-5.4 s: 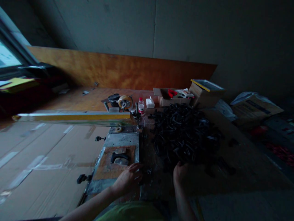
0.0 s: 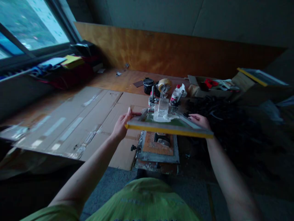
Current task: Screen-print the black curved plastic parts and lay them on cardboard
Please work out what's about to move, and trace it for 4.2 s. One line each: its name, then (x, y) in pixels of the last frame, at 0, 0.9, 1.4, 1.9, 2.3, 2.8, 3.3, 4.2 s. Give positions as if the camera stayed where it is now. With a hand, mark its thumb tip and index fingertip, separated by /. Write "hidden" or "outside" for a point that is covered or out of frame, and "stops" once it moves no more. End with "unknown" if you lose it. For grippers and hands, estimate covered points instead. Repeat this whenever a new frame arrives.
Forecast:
yellow-edged screen printing frame: (165, 123) (158, 139) (159, 138) (159, 140) (169, 106) (165, 104) (165, 104) (164, 125)
ink-stained squeegee: (163, 106) (159, 126) (164, 139) (159, 124) hidden hidden hidden (162, 114)
black curved plastic part: (161, 139) (161, 139) (161, 139) (161, 139) (161, 139) (144, 141) (125, 136) (127, 146)
black curved plastic part: hidden hidden hidden hidden hidden hidden (190, 133) (158, 140)
left hand: (132, 111)/(140, 118) (141, 144)/(141, 138) (141, 143)/(140, 139) (141, 142)/(140, 136) (133, 103)/(141, 104) (147, 140)/(149, 148) (128, 140)/(122, 144) (132, 115)/(141, 120)
right hand: (190, 117)/(188, 116) (162, 130)/(163, 129) (161, 141)/(161, 141) (160, 126)/(159, 118) (171, 130)/(174, 131) (157, 142)/(156, 143) (191, 138)/(191, 130) (168, 138)/(165, 136)

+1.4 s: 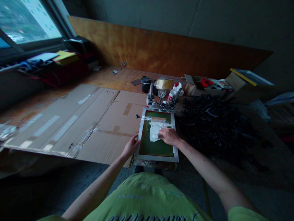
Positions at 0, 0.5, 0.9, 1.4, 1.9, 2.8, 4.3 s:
yellow-edged screen printing frame: (157, 135) (158, 136) (168, 102) (164, 101) (164, 101) (163, 121) (161, 130)
ink-stained squeegee: (164, 134) (158, 119) hidden hidden hidden (163, 108) (163, 108)
black curved plastic part: (160, 136) (160, 136) (160, 136) (143, 137) (124, 134) (128, 138) (128, 138)
black curved plastic part: hidden hidden hidden hidden (187, 129) (157, 136) hidden
left hand: (140, 140)/(139, 136) (140, 139)/(138, 132) (133, 98)/(140, 100) (146, 137)/(148, 144) (126, 138)/(121, 142) (132, 111)/(140, 116) (137, 122)/(140, 124)
right hand: (160, 137)/(160, 137) (158, 123)/(158, 115) (169, 127)/(172, 128) (156, 138)/(155, 139) (188, 134)/(188, 127) (166, 134)/(164, 133) (177, 107)/(177, 106)

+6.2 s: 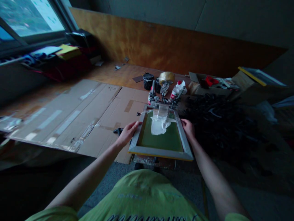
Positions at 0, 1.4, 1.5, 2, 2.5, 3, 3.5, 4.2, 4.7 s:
yellow-edged screen printing frame: (160, 131) (168, 110) (171, 96) (170, 97) (170, 97) (171, 96) (158, 133) (158, 134) (168, 113)
ink-stained squeegee: (163, 112) (163, 112) hidden hidden hidden hidden (161, 117) (161, 137) (165, 100)
black curved plastic part: hidden (161, 133) (160, 132) (136, 135) (130, 135) (123, 135) (114, 135) stops
black curved plastic part: hidden hidden hidden hidden (189, 133) (157, 132) hidden hidden (160, 132)
left hand: (139, 123)/(142, 123) (134, 101)/(142, 103) (135, 95)/(143, 97) (137, 134)/(138, 139) unknown

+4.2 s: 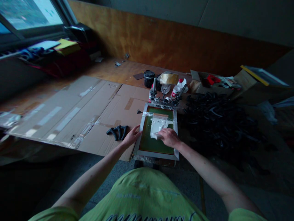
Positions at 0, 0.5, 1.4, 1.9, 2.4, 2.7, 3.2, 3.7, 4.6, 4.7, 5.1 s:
yellow-edged screen printing frame: (158, 132) (169, 111) (175, 95) (175, 95) (163, 127) (157, 131) (158, 131) (160, 131) (174, 96) stops
ink-stained squeegee: (162, 135) (166, 98) (166, 98) (166, 98) (166, 98) (162, 118) (162, 130) (163, 114) hidden hidden hidden
black curved plastic part: hidden (161, 131) (103, 136) (109, 134) stops
black curved plastic part: hidden hidden (195, 141) (157, 131) hidden hidden hidden hidden (125, 135) (107, 134) (102, 138)
left hand: (142, 131)/(140, 126) (133, 99)/(142, 103) (113, 133)/(113, 140) (124, 119)/(122, 126) (136, 114)/(142, 118) (142, 132)/(138, 126) (142, 132)/(140, 128) (140, 125)/(140, 123) (126, 131)/(127, 134) (117, 132)/(118, 135) (109, 136)/(112, 143)

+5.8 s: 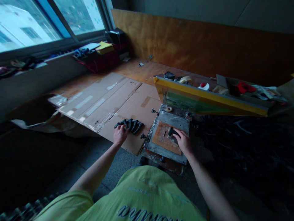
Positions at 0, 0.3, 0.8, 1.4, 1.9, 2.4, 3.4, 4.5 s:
black curved plastic part: (139, 127) (139, 127) (139, 126) (139, 123) (138, 122) (138, 123) (138, 123) (144, 85)
black curved plastic part: (135, 126) (135, 126) (132, 125) (131, 122) (130, 122) (130, 122) (132, 122) (140, 83)
black curved plastic part: (131, 125) (131, 125) (126, 123) (124, 122) (124, 122) (123, 123) (126, 121) (137, 81)
black curved plastic part: (126, 123) (126, 123) (119, 121) (117, 121) (117, 122) (118, 122) (121, 121) (133, 80)
black curved plastic part: (119, 125) (118, 125) (115, 124) (114, 123) (114, 125) (114, 124) (116, 124) (131, 81)
left hand: (128, 128)/(125, 126) (131, 128)/(127, 125) (130, 128)/(129, 127) (128, 130)/(127, 129) (127, 131)/(127, 132) (122, 128)/(122, 125) (135, 132)/(133, 126) (142, 90)/(142, 88)
right hand: (175, 134)/(174, 130) (171, 134)/(170, 131) (139, 131)/(139, 130) (132, 127)/(138, 127) (133, 127)/(138, 126) (134, 128)/(137, 126) (136, 134)/(137, 131) (136, 140)/(139, 135)

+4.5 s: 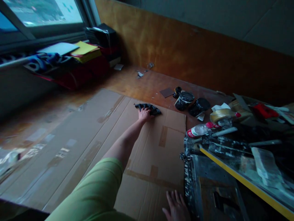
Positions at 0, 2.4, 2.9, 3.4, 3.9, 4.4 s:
yellow-edged screen printing frame: (253, 172) (253, 172) (253, 172) (249, 210) (221, 201) (221, 200)
ink-stained squeegee: (266, 165) (266, 165) (266, 165) (266, 165) (238, 195) outside
black curved plastic part: (157, 112) (186, 136) stops
black curved plastic part: (153, 110) (175, 130) stops
black curved plastic part: (148, 107) (170, 128) stops
black curved plastic part: (144, 107) (163, 125) stops
black curved plastic part: (139, 106) (157, 123) stops
right hand: (166, 210)/(165, 194) (260, 214)/(250, 205) (254, 186)/(244, 178) (272, 188)/(263, 178) (235, 203)/(232, 197) outside

